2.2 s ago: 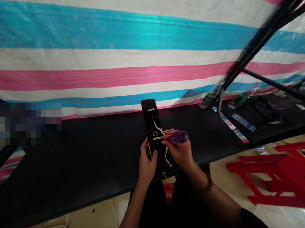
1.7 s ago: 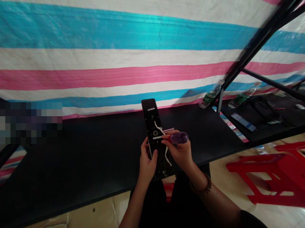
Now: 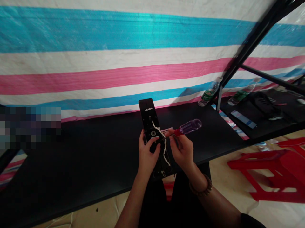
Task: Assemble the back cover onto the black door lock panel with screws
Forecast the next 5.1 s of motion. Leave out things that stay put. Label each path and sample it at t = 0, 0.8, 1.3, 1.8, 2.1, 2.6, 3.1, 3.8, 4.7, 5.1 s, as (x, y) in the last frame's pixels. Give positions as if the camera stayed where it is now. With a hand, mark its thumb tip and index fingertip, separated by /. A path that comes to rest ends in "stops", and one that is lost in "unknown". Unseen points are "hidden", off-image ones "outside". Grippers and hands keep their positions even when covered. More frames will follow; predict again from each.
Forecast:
purple-handled screwdriver: (183, 130) (180, 132) (180, 137) (181, 137) (180, 139) (180, 138) (180, 138) (180, 140) (173, 134) (171, 145)
right hand: (171, 139)/(167, 132) (169, 140)/(164, 136) (169, 142)/(164, 137) (169, 143)/(164, 138) (168, 142)/(162, 140) (168, 143)/(162, 142) (168, 143)/(162, 141) (167, 144)/(161, 142) (162, 143)/(159, 139) (159, 147)/(156, 145)

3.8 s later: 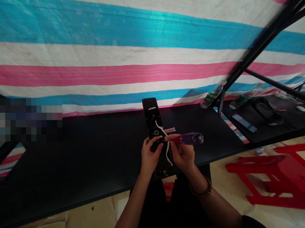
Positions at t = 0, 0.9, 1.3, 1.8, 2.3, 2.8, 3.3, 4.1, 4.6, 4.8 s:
purple-handled screwdriver: (185, 139) (178, 133) (176, 144) (173, 143) (176, 141) (177, 140) (175, 144) (177, 140) (176, 143) (177, 138)
right hand: (172, 143)/(166, 141) (167, 142)/(164, 138) (163, 146)/(161, 144) (166, 146)/(161, 143) (165, 145)/(159, 140) (164, 144)/(164, 140) (164, 145)/(164, 143) (165, 144)/(163, 141) (164, 144)/(163, 143) (166, 143)/(164, 140)

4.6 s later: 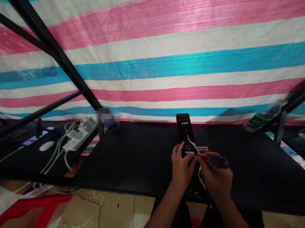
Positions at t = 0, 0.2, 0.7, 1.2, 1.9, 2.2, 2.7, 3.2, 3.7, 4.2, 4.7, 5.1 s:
purple-handled screwdriver: (213, 161) (214, 156) (211, 160) (206, 153) (219, 147) (220, 152) (220, 153) (215, 148) (222, 148) (224, 152) (241, 155) (233, 154)
left hand: (192, 158)/(195, 156) (193, 158)/(195, 156) (193, 158)/(196, 155) (193, 158)/(192, 149) (196, 161)/(191, 147) (196, 161)/(191, 146) (196, 161)/(191, 146) (196, 160)/(191, 146) (196, 160)/(191, 146) (196, 160)/(191, 145) (195, 160)/(192, 148) (193, 157)/(192, 149)
right hand: (199, 158)/(198, 157) (201, 158)/(199, 154) (199, 158)/(197, 155) (200, 156)/(195, 154) (204, 153)/(201, 151) (203, 154)/(201, 152) (205, 154)/(202, 150) (204, 154)/(201, 153) (208, 154)/(204, 149) (210, 155)/(204, 147) (218, 157)/(216, 146) (214, 157)/(210, 148)

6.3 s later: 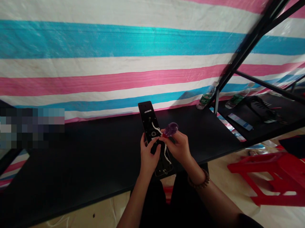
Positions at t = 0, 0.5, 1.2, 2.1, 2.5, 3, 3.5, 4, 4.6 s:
purple-handled screwdriver: (169, 132) (178, 128) (172, 133) (176, 128) (186, 130) (203, 128) (197, 132) (196, 131) (203, 136)
right hand: (161, 137)/(160, 137) (169, 135)/(164, 131) (164, 138)/(161, 138) (167, 135)/(163, 134) (173, 135)/(170, 131) (191, 131)/(191, 128) (189, 133)/(189, 132) (188, 133)/(188, 132) (188, 137)/(186, 135)

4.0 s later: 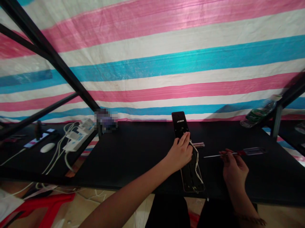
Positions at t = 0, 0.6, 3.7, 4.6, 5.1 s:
purple-handled screwdriver: (240, 153) (254, 161) hidden (247, 163) (233, 156)
left hand: (191, 153)/(189, 147) (191, 155)/(190, 152) (104, 119)/(99, 117) (99, 123)/(97, 124) (177, 154)/(177, 147)

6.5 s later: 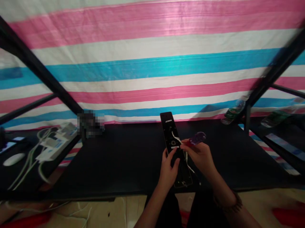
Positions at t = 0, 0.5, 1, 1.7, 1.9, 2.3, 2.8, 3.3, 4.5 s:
purple-handled screwdriver: (193, 141) (192, 147) (184, 144) (182, 145) (184, 143) (185, 146) (191, 141) (208, 142) (196, 139)
left hand: (177, 158)/(176, 148) (177, 155)/(179, 150) (178, 152)/(179, 148) (178, 152)/(179, 148) (178, 152)/(179, 148) (178, 152)/(180, 148) (180, 151)/(181, 149) (178, 152)/(180, 151) (176, 152)/(179, 149)
right hand: (181, 146)/(181, 145) (180, 150)/(179, 147) (178, 150)/(175, 148) (178, 150)/(175, 149) (179, 150)/(174, 147) (178, 150)/(178, 148) (183, 150)/(177, 147) (189, 147)/(184, 147) (181, 147)/(178, 147)

